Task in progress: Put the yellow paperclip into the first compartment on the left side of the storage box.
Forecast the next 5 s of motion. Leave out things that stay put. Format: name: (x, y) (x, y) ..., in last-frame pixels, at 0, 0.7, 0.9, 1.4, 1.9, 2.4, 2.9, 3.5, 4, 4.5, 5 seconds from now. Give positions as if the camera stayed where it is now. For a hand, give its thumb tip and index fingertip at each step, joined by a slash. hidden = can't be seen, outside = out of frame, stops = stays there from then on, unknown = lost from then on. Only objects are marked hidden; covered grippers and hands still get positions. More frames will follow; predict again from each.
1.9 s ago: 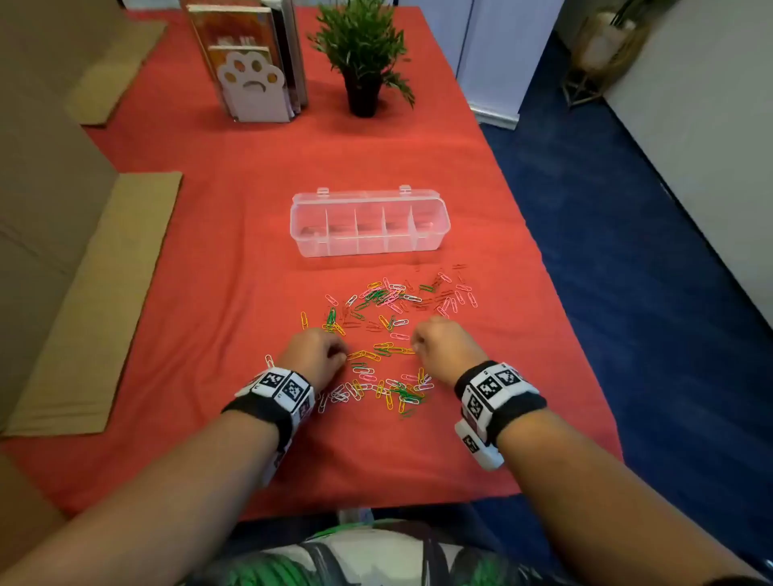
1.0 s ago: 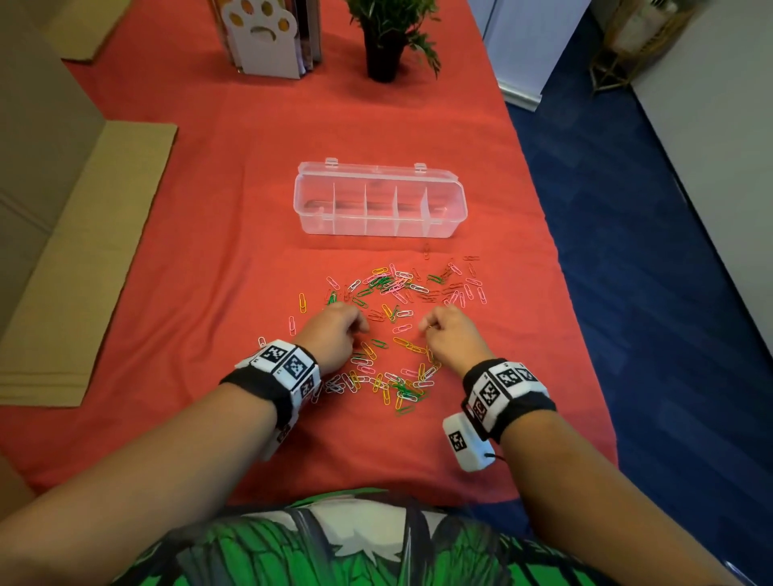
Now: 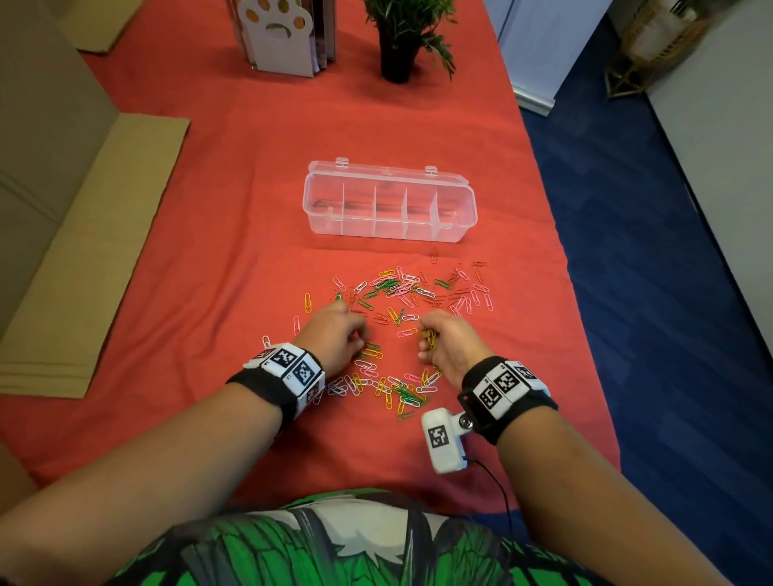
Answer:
bunch of yellow paperclips: hidden hidden hidden hidden hidden (281, 327) (295, 318) (312, 308) (307, 303) (317, 304) (312, 295)
bunch of yellow paperclips: (430, 340) hidden hidden hidden hidden (420, 329) hidden hidden hidden hidden (407, 314)
left hand: (360, 342)/(364, 338) (368, 340)/(374, 336) (340, 328)/(353, 322) (378, 355)/(374, 348) (375, 336)/(375, 338) (290, 301)/(295, 303) (302, 341)/(301, 343) (310, 308)/(322, 304) (303, 298)/(312, 297) (311, 307)/(309, 310) (311, 301)/(319, 295)
right hand: (418, 322)/(419, 322) (444, 332)/(440, 335) (441, 351)/(443, 353) (434, 351)/(444, 347) (434, 358)/(434, 341) (414, 315)/(409, 314) (403, 313)/(397, 296) (403, 317)/(403, 311) (402, 328)/(397, 314) (391, 345)/(385, 333) (406, 309)/(397, 302)

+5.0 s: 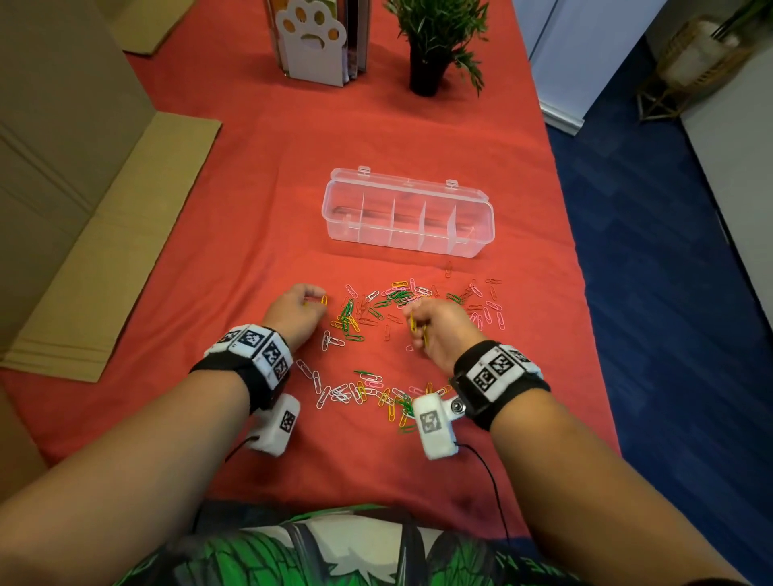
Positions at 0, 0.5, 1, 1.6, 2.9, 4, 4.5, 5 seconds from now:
bunch of yellow paperclips: (324, 300) hidden hidden (342, 306) (346, 303) hidden hidden (358, 357)
left hand: (322, 306)/(330, 300) (326, 303)/(325, 299) (338, 325)/(340, 314) (338, 313)/(336, 314) (341, 307)/(354, 298) (364, 381)/(365, 369) (358, 385)/(365, 377) (352, 359)/(351, 359)
right hand: (416, 321)/(407, 313) (367, 307)/(356, 307) (402, 306)/(385, 301) (399, 338)/(382, 326) (412, 290)/(404, 279) (411, 302)/(392, 298) (387, 379)/(392, 387) (399, 369)/(410, 372)

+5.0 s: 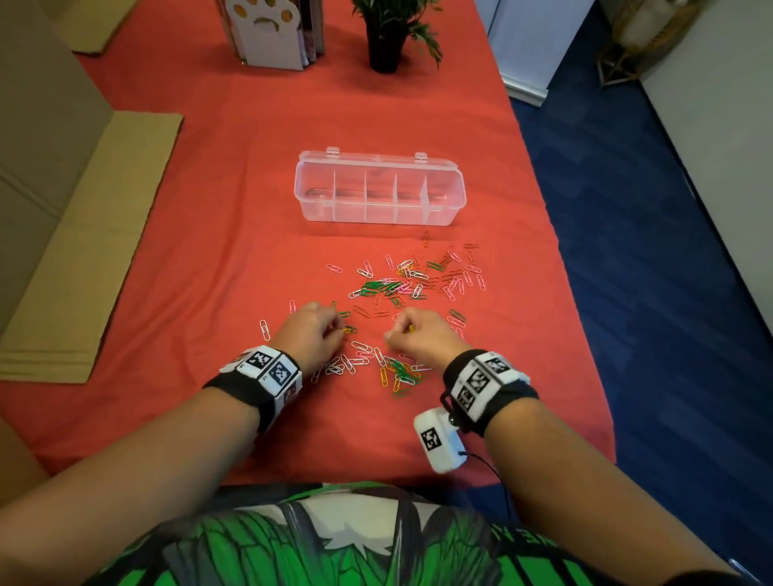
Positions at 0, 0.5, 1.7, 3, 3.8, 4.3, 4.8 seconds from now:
left hand: (341, 332)/(340, 333) (368, 313)/(362, 335) (368, 336)/(371, 331) (358, 314)/(365, 319) (377, 344)/(369, 352) (384, 372)/(382, 362) (383, 374)/(384, 369)
right hand: (387, 335)/(397, 336) (432, 345)/(431, 349) (430, 337)/(427, 338) (443, 328)/(444, 330) (443, 326)/(437, 321) (442, 359)/(435, 362) (446, 373)/(440, 362)

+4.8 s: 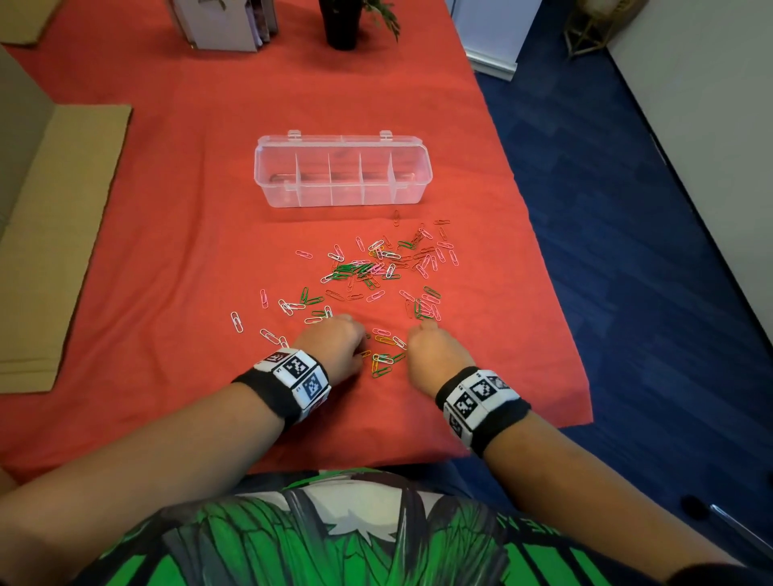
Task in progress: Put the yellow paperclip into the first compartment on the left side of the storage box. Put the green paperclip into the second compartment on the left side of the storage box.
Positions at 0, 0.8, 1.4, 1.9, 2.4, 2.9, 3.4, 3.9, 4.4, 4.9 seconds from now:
bunch of yellow paperclips: hidden hidden hidden hidden (324, 303) (302, 244) (283, 192) stops
bunch of yellow paperclips: hidden hidden (402, 308) (401, 303) (401, 288) (357, 243) (314, 200) (273, 157) (282, 190) (282, 190)
left hand: (359, 355)/(361, 350) (363, 320)/(353, 332) (375, 357)/(374, 357) (352, 321)/(350, 320) (329, 296)/(327, 283) (283, 162)/(287, 165) (260, 147)/(264, 144) (257, 193)/(267, 186) (251, 191)/(254, 181) (327, 259)/(333, 240)
right hand: (423, 349)/(417, 339) (386, 329)/(388, 333) (402, 310)/(403, 314) (401, 304)/(403, 304) (391, 279)/(393, 273) (378, 207)/(381, 210) (338, 167)/(342, 172) (262, 148)/(269, 152) (284, 160)/(254, 156) (398, 245)/(378, 241)

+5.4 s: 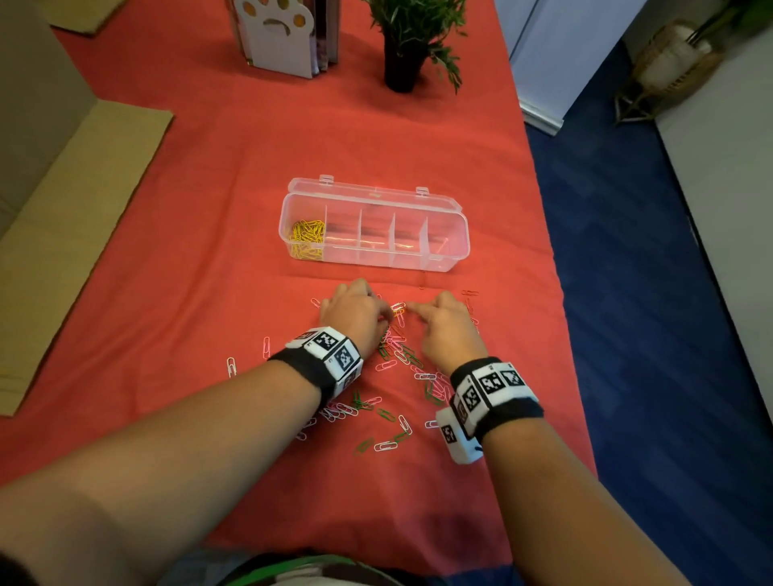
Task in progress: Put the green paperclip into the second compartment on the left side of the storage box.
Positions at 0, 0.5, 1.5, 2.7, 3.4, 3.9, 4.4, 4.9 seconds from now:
single yellow paperclip: (399, 313) (399, 313) (373, 327) hidden hidden hidden hidden hidden
left hand: (391, 321)/(395, 315) (387, 324)/(385, 310) (363, 340)/(359, 323) (290, 361)/(302, 345) (312, 356)/(327, 350) (303, 351)/(323, 350) (315, 365)/(319, 365) (315, 366)/(316, 366)
right hand: (427, 334)/(405, 305) (429, 329)/(402, 312) (390, 332)/(383, 324) (329, 223)/(319, 212) (365, 392)/(367, 378) (397, 357)/(391, 353) (404, 340)/(402, 329) (382, 330)/(371, 321)

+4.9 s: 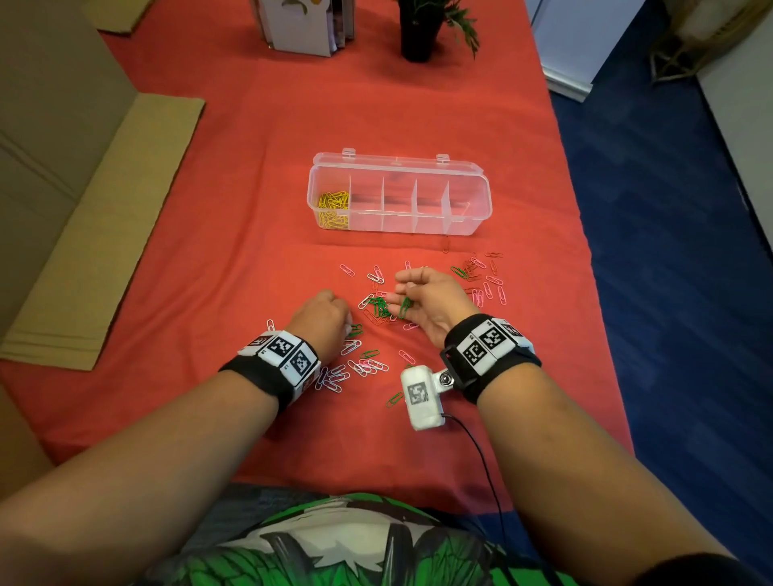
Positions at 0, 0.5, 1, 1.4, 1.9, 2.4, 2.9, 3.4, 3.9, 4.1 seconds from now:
bunch of green paperclips: hidden (352, 294) (364, 310) (363, 306) (362, 301) (357, 302) (351, 302) (345, 303) hidden hidden
bunch of green paperclips: (407, 303) (427, 309) (448, 315) (436, 310) (421, 304) hidden hidden hidden hidden (446, 320)
left hand: (347, 325)/(347, 326) (344, 298)/(359, 290) (368, 292)/(381, 296) (382, 324)/(384, 314) (354, 306)/(367, 299) (364, 318)/(363, 320) (355, 335)/(353, 340) (348, 293)/(349, 292) (369, 320)/(357, 336) (373, 350)/(367, 345)
right hand: (408, 289)/(397, 279) (378, 311)/(382, 297) (441, 289)/(438, 293) (395, 326)/(407, 321) (413, 315)/(418, 307) (423, 344)/(422, 351) (417, 368)/(412, 357) (389, 318)/(389, 320) (397, 318)/(396, 317) (432, 326)/(428, 318)

